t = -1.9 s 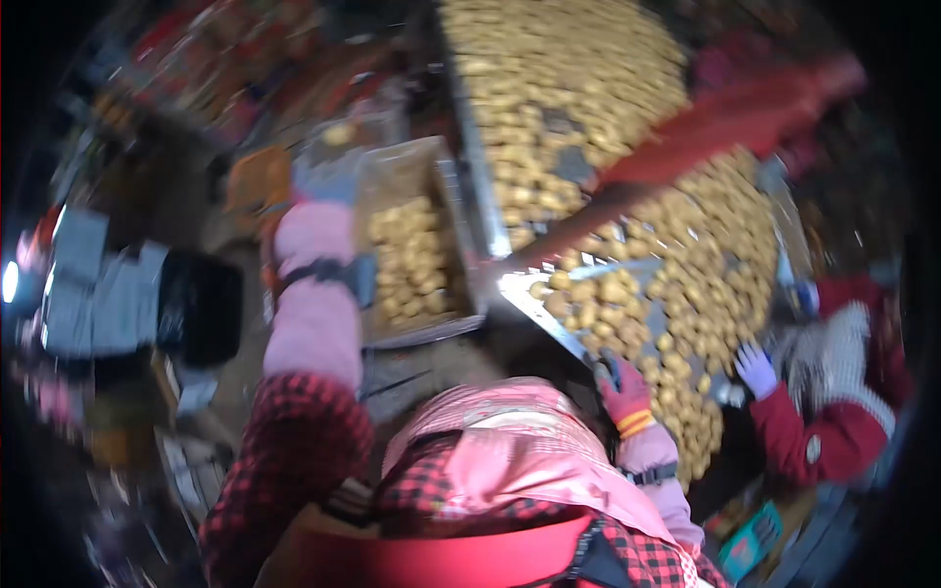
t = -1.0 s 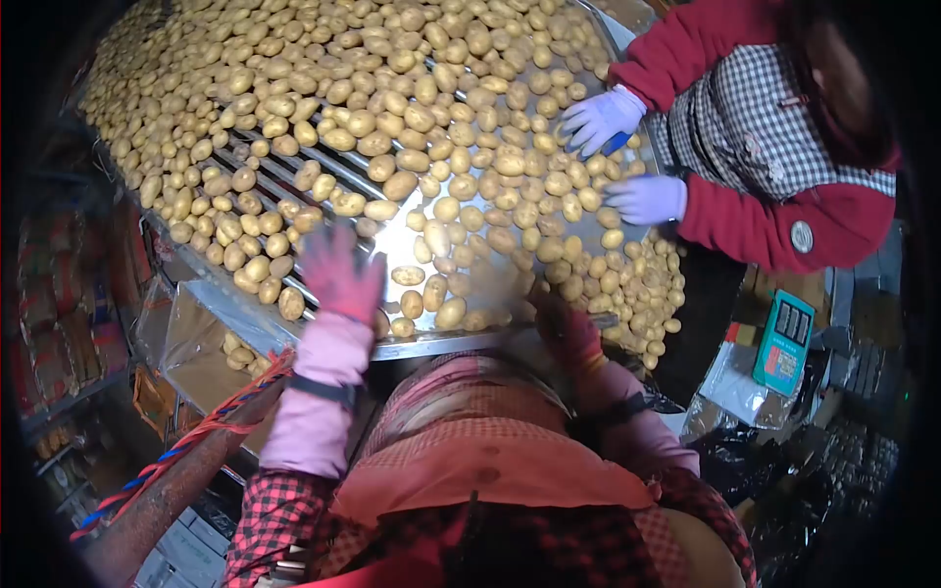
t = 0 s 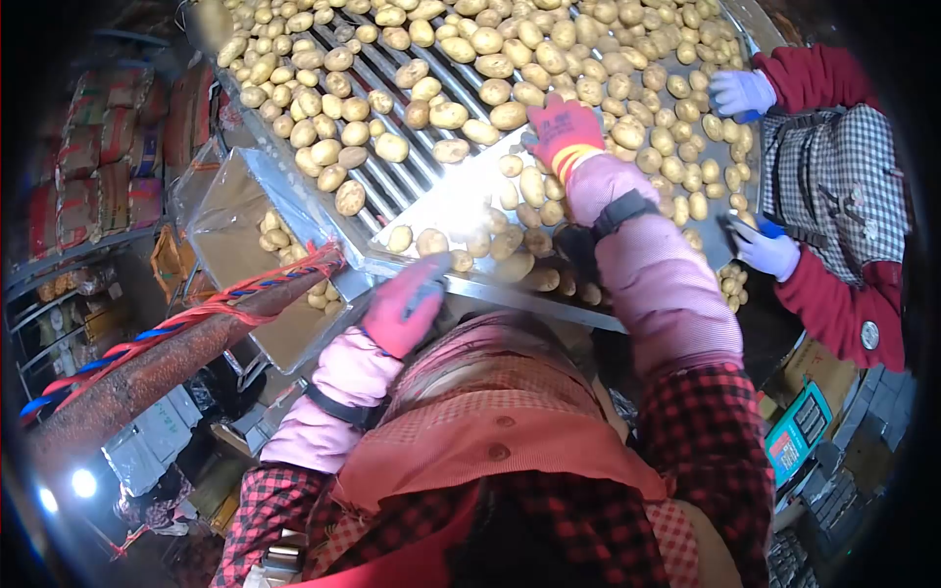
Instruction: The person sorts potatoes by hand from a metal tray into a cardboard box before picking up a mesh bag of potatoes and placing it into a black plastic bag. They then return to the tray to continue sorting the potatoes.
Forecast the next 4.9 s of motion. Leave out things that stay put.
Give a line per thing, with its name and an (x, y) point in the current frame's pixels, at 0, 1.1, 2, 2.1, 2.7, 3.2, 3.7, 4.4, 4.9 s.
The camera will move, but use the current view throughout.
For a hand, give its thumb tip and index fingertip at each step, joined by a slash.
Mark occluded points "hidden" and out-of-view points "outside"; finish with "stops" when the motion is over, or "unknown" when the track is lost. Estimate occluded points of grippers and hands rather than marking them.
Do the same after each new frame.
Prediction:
handful of small potatoes: hidden (400, 293) (413, 330) (391, 345) hidden hidden hidden hidden hidden
handful of oval potatoes: hidden hidden hidden hidden hidden hidden hidden (522, 277) (413, 349)
left hand: (441, 295)/(446, 263) (419, 285)/(439, 275) (399, 318)/(440, 302) (381, 353)/(411, 317) (306, 399)/(311, 401) (385, 319)/(378, 280) (515, 240)/(519, 191) (529, 250)/(556, 250) (429, 366)/(426, 313)
right hand: (532, 143)/(538, 116) (371, 126)/(369, 110) (517, 264)/(525, 234) (519, 279)/(527, 250) (530, 366)/(532, 343) (513, 335)/(516, 298) (608, 269)/(637, 258) (533, 307)/(572, 254) (525, 319)/(541, 285)

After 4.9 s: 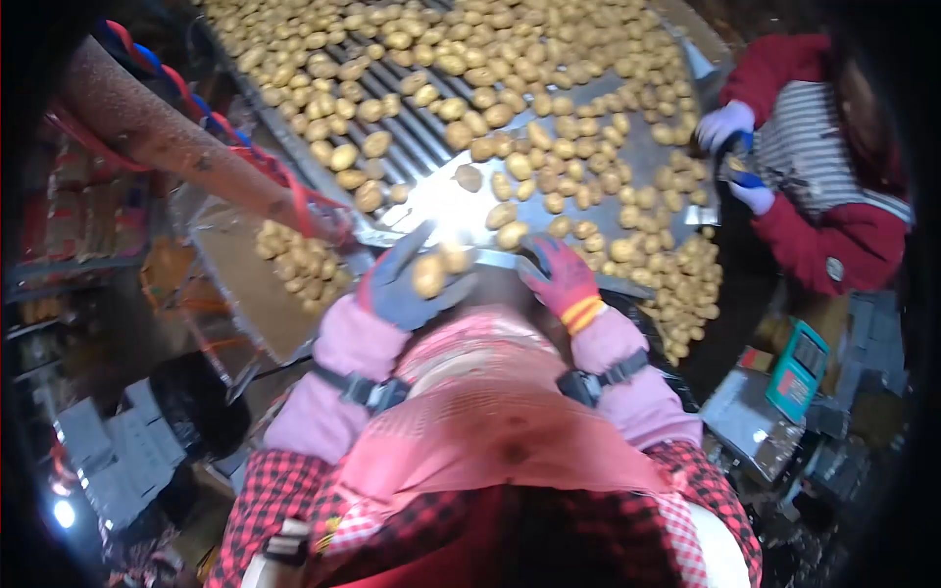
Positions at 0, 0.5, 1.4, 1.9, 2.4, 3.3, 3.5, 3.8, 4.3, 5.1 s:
handful of oval potatoes: (438, 269) (419, 285) (339, 304) (206, 271) hidden hidden hidden hidden hidden hidden
left hand: (454, 285)/(450, 234) (390, 256)/(420, 244) (310, 283)/(351, 259) (180, 283)/(196, 258) (360, 273)/(385, 269) (417, 181)/(403, 153) (406, 185)/(396, 161) (408, 192)/(399, 169) (420, 190)/(405, 162) (478, 222)/(483, 186)
right hand: (529, 263)/(538, 235) (592, 164)/(614, 150) (475, 269)/(472, 233) (461, 281)/(459, 250) (560, 254)/(584, 222) (557, 9)/outside outside outside (510, 63)/(516, 49) (626, 177)/(664, 170)

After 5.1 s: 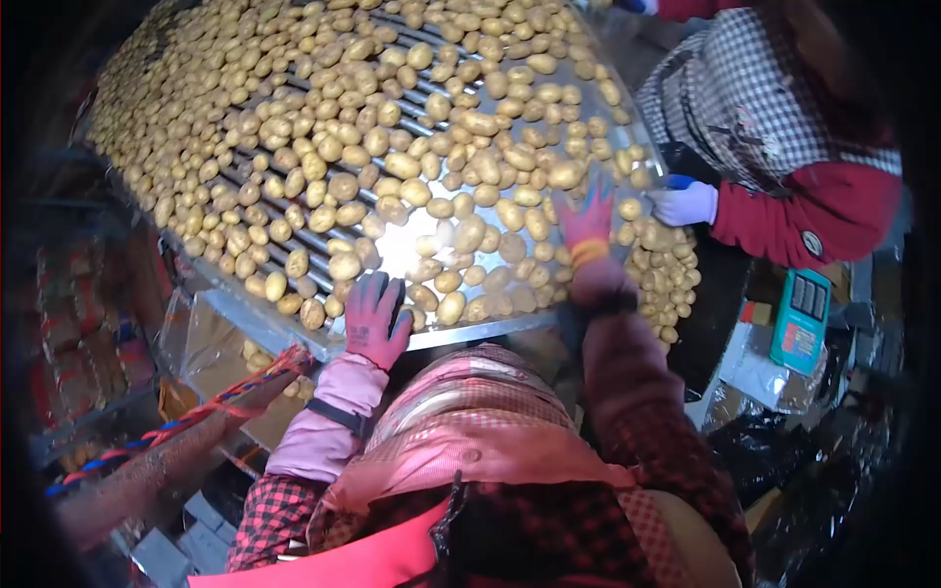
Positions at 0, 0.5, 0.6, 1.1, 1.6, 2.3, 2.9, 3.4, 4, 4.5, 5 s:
handful of large potatoes: hidden hidden hidden (366, 303) (380, 348) (319, 430) hidden hidden hidden hidden hidden
left hand: (407, 318)/(398, 283) (347, 262)/(371, 249) (341, 270)/(361, 250) (343, 302)/(359, 278) (349, 301)/(391, 274) (341, 427)/(335, 419) (299, 404)/(320, 379) (453, 314)/(422, 265) (412, 290)/(401, 255) (390, 326)/(381, 292) (397, 278)/(424, 271)
right hand: (549, 199)/(590, 173) (365, 249)/(365, 209) (372, 290)/(357, 254) (416, 117)/(433, 82) (389, 358)/(358, 312) (341, 416)/(338, 409) (425, 344)/(421, 300) (521, 298)/(536, 257) (522, 251)/(522, 226) (478, 222)/(485, 194) (439, 246)/(444, 222)

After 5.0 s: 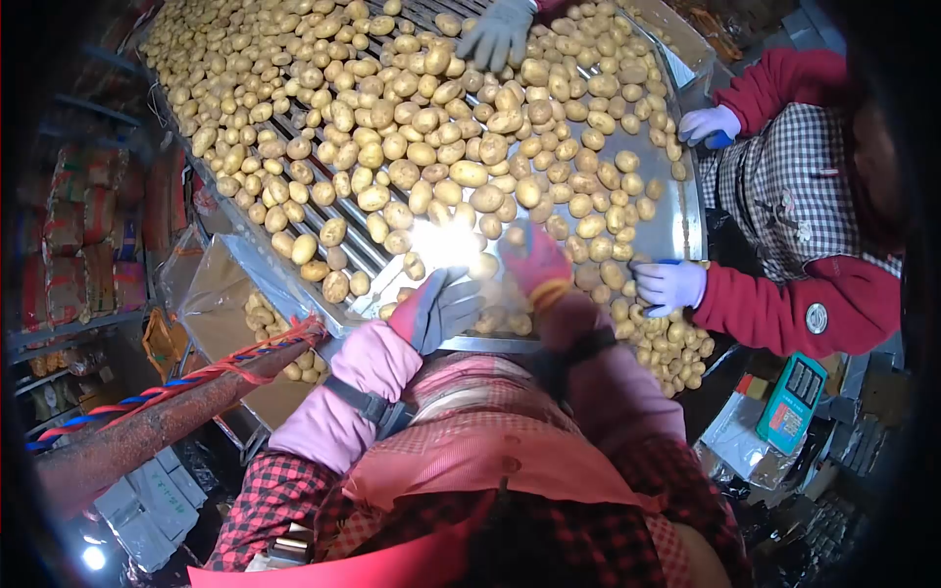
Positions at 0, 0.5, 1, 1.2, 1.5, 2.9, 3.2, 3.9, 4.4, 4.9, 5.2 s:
few small potatoes: hidden (408, 314) (386, 308) (386, 308) (389, 307) (378, 279) (380, 324) (317, 496) hidden hidden hidden
pair of long potatoes: hidden hidden hidden hidden hidden (537, 77) (499, 205) (181, 444) hidden hidden hidden
left hand: (443, 275)/(467, 274) (394, 285)/(428, 288) (368, 280)/(402, 283) (368, 279)/(407, 286) (367, 277)/(402, 278) (362, 262)/(392, 247) (352, 290)/(399, 294) (297, 499)/(303, 484) (297, 462)/(309, 445) (501, 359)/(507, 315) (434, 263)/(431, 225)
right hand: (488, 253)/(497, 231) (480, 143)/(503, 106) (460, 127)/(471, 95) (463, 155)/(464, 132) (529, 91)/(543, 79) (524, 94)/(527, 72) (482, 219)/(473, 190) (169, 415)/(178, 429) (407, 388)/(398, 375) (556, 376)/(560, 359) (489, 303)/(492, 262)

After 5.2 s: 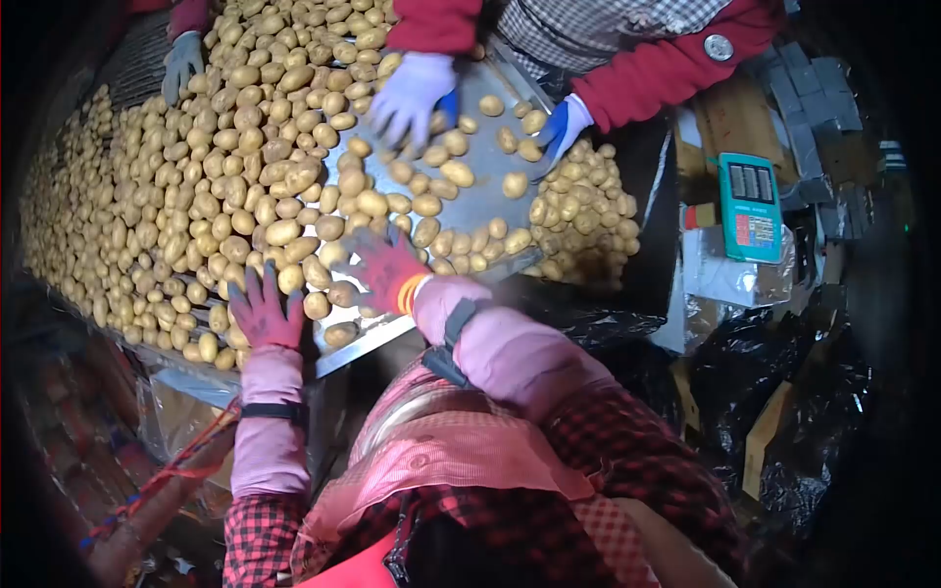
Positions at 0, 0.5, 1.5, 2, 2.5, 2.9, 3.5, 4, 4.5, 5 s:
large round potato: hidden hidden hidden hidden hidden (265, 215) (279, 438) (270, 485) hidden hidden
left hand: (297, 293)/(273, 264) (350, 296)/(321, 265) (272, 341)/(234, 326) (266, 338)/(227, 323) (266, 341)/(232, 327) (266, 341)/(232, 325) (245, 436)/(275, 380) (250, 476)/(250, 463) (256, 459)/(255, 449) (274, 360)/(252, 338)
right hand: (361, 297)/(342, 260) (414, 348)/(396, 320) (333, 161)/(348, 121) (256, 141)/(253, 123) (227, 191)/(232, 164) (267, 191)/(253, 198) (351, 247)/(317, 266) (385, 376)/(377, 378) (419, 319)/(411, 287) (330, 199)/(320, 170)

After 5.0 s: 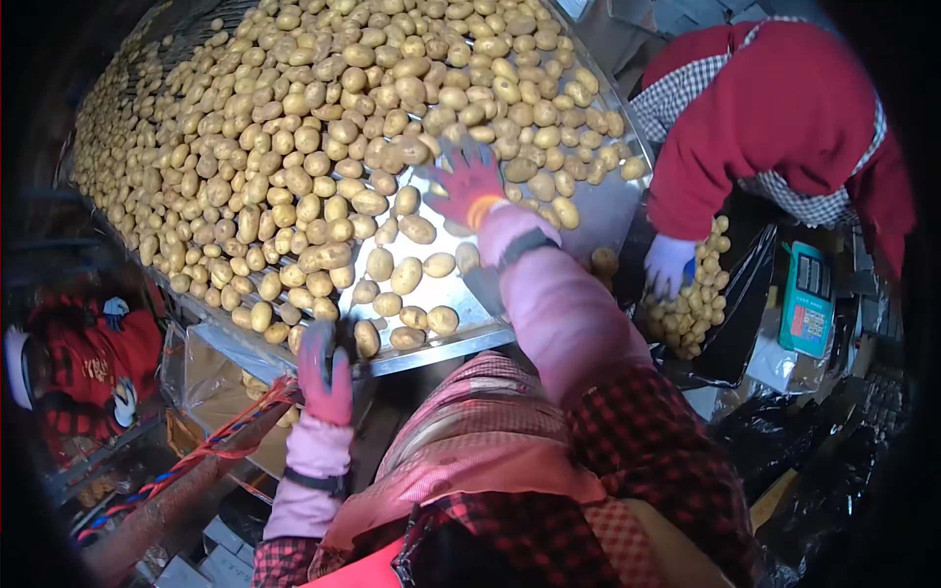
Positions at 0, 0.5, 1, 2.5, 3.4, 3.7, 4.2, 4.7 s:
cardboard box with clear plastic liner: (787, 367) (787, 367) (787, 367) (787, 367) (808, 362) (808, 366) stops
cardboard box with black plastic liner: (765, 441) (765, 441) (765, 441) (765, 441) (771, 455) (763, 460) (761, 461) (772, 460)
left hand: (339, 354)/(320, 326) (417, 313)/(404, 273) (392, 328)/(374, 294) (743, 437)/(763, 422) (778, 389)/(781, 374) (781, 386)/(785, 372) (784, 388)/(786, 371) (794, 386)/(799, 372)
right hand: (429, 204)/(424, 171) (495, 393)/(486, 367) (540, 507)/(547, 500) (580, 530)/(584, 532) (720, 489)/(735, 488) (715, 491)/(729, 489) (710, 493)/(721, 491) (733, 492)/(741, 491)

